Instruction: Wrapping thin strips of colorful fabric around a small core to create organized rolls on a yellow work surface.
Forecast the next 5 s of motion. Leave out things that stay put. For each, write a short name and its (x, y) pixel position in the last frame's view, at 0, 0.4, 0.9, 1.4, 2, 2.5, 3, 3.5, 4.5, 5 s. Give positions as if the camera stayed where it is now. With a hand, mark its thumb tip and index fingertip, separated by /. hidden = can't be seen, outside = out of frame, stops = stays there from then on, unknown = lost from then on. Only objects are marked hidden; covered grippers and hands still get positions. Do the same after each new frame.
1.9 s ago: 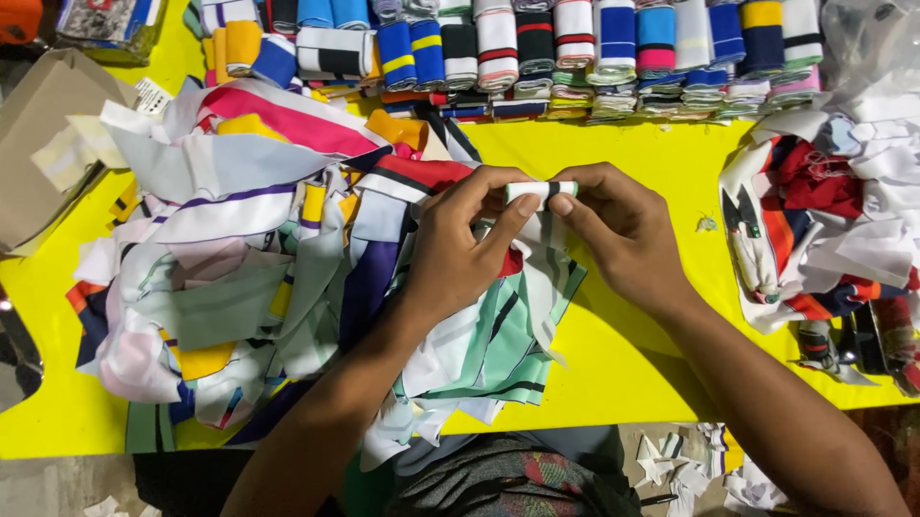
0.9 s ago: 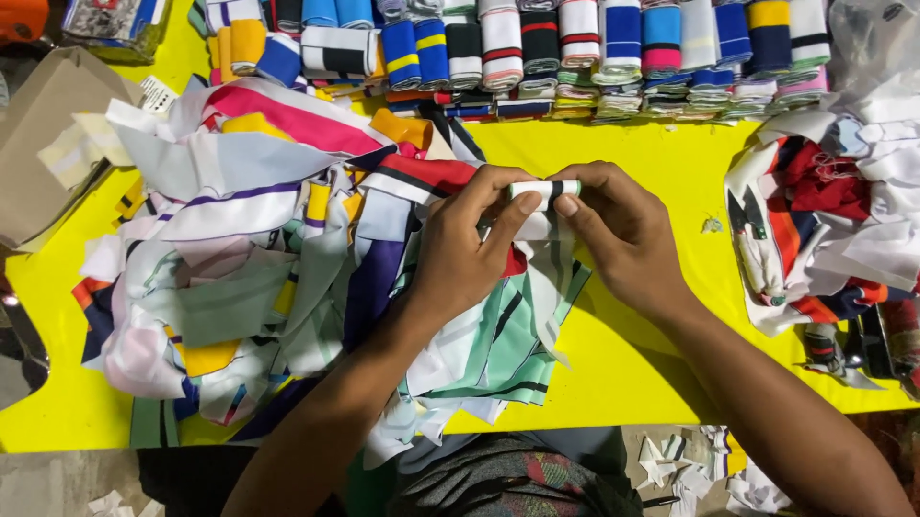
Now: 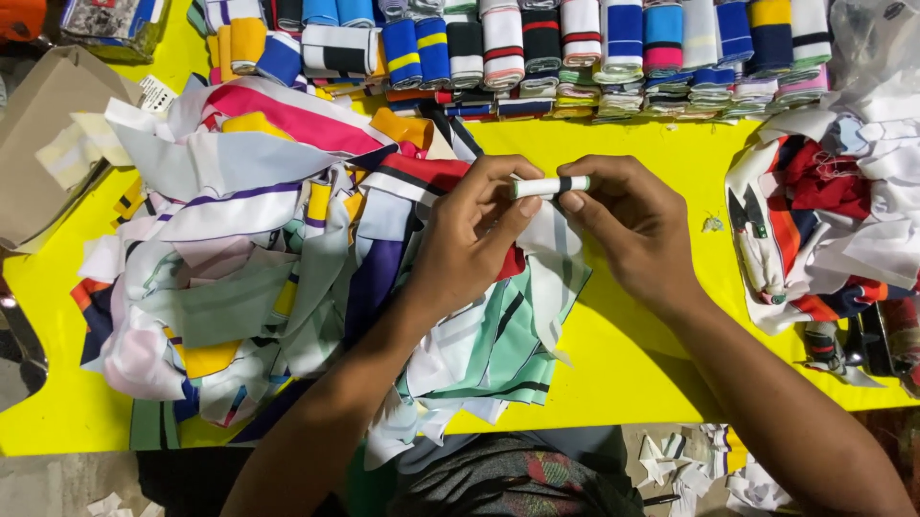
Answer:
left hand: (533, 202)/(536, 176) (526, 199)/(524, 169) (549, 217)/(543, 166) (532, 198)/(533, 179) (533, 211)/(533, 188) (536, 205)/(532, 187) (539, 206)/(531, 196) (539, 209)/(531, 195) (535, 203)/(533, 174) (535, 209)/(530, 176)
right hand: (570, 200)/(562, 169) (572, 204)/(560, 182) (569, 208)/(548, 187) (571, 204)/(554, 173) (566, 213)/(557, 178) (567, 205)/(550, 175) (565, 210)/(547, 187) (565, 209)/(548, 183) (577, 197)/(568, 167) (568, 203)/(561, 170)

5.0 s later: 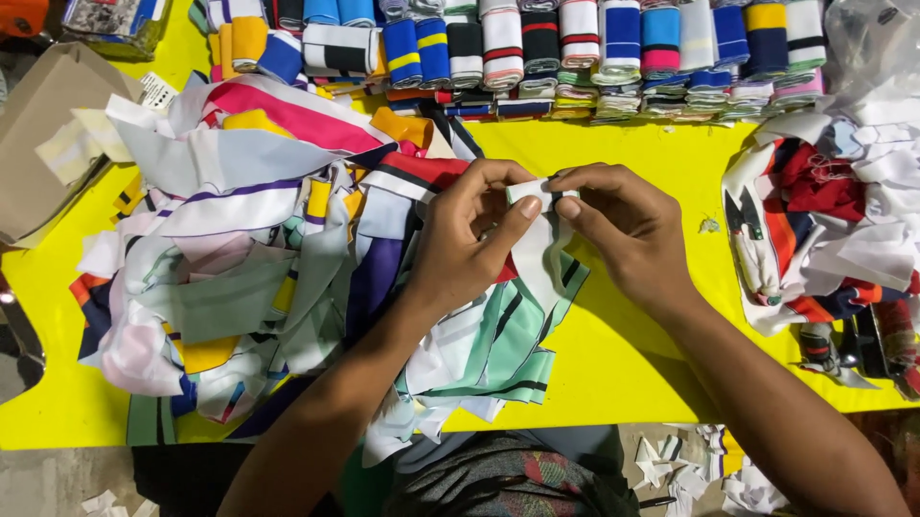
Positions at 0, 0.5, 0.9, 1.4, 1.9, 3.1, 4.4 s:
left hand: (532, 210)/(528, 177) (550, 217)/(539, 171) (534, 205)/(535, 189) (537, 210)/(536, 195) (538, 210)/(539, 188) (539, 204)/(535, 180) (529, 202)/(533, 182)
right hand: (565, 205)/(558, 172) (556, 216)/(543, 185) (571, 207)/(554, 188) (572, 208)/(555, 195) (569, 207)/(557, 180) (565, 209)/(561, 157) (571, 202)/(554, 169)

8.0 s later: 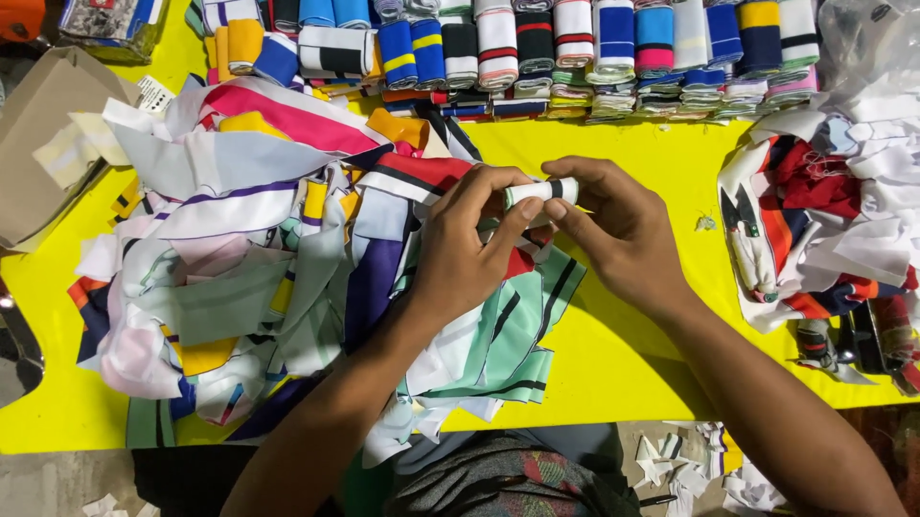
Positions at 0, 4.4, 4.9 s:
white fabric roll with black stripe: (540, 194) hidden outside
red, black and white fabric strip: (418, 175) (418, 175) (519, 200)
left hand: (537, 204)/(531, 180) (476, 82)/(461, 31) (516, 247)/(518, 196)
right hand: (557, 210)/(547, 171) outside (547, 224)/(542, 210)

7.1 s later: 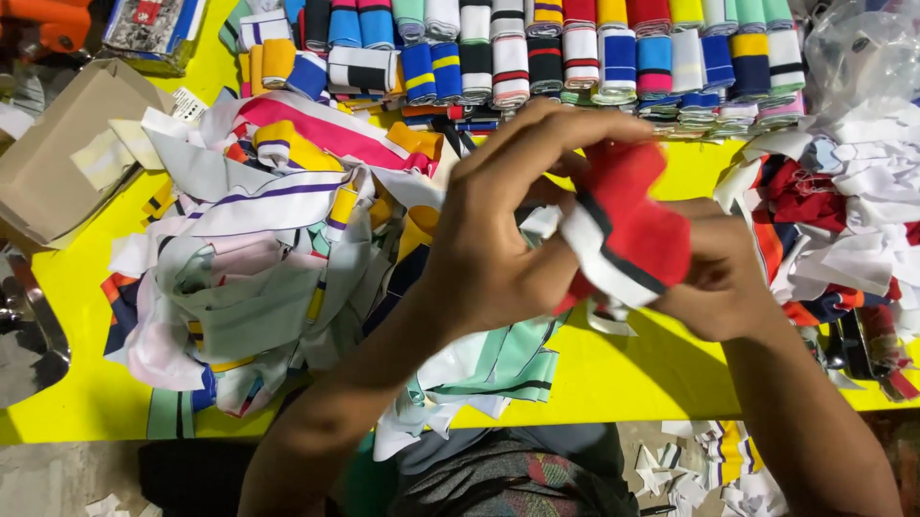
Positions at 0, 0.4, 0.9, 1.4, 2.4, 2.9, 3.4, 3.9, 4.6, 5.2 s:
red, black and white fabric strip: (625, 230) (606, 225) (602, 225) (612, 200) (555, 221) (570, 206) (551, 216) (550, 216) (543, 226) (548, 220)
left hand: (594, 208)/(637, 128) (547, 276)/(561, 193) (566, 268)/(565, 221) (513, 208)/(518, 184) (510, 214)/(524, 217) (555, 217)/(553, 197) (538, 214)/(535, 201) (533, 209)/(531, 201) (510, 203)/(535, 194) (537, 216)/(539, 208)
right hand: (624, 281)/(625, 281) (636, 232)/(627, 243) (615, 236)/(582, 232) (645, 219)/(613, 210) (543, 232)/(536, 209) (570, 204)/(574, 206) (561, 218)/(556, 198) (570, 217)/(558, 196) (576, 218)/(550, 199) (560, 222)/(550, 187)

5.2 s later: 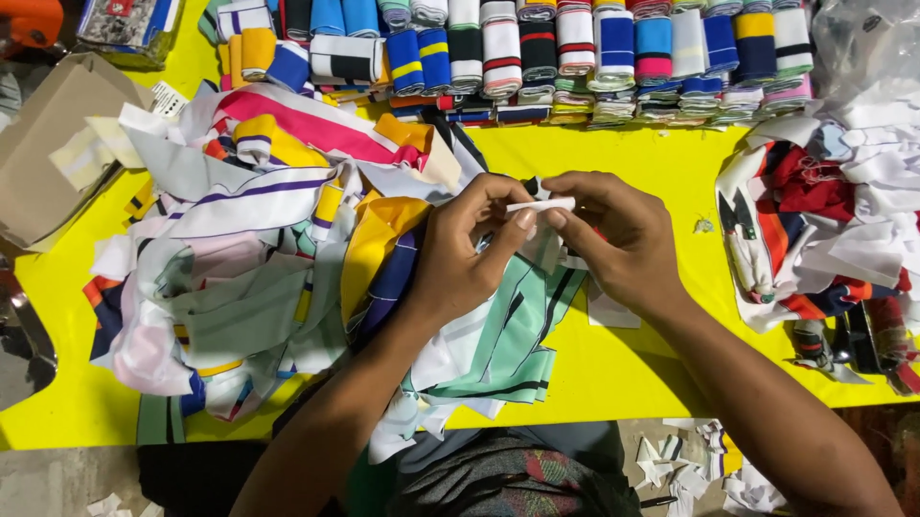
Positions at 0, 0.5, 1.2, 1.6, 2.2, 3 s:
right hand: (553, 217)/(542, 181) (549, 220)/(543, 198) (556, 212)/(545, 194) (556, 210)/(548, 191) (568, 214)/(552, 193) (572, 213)/(551, 194)

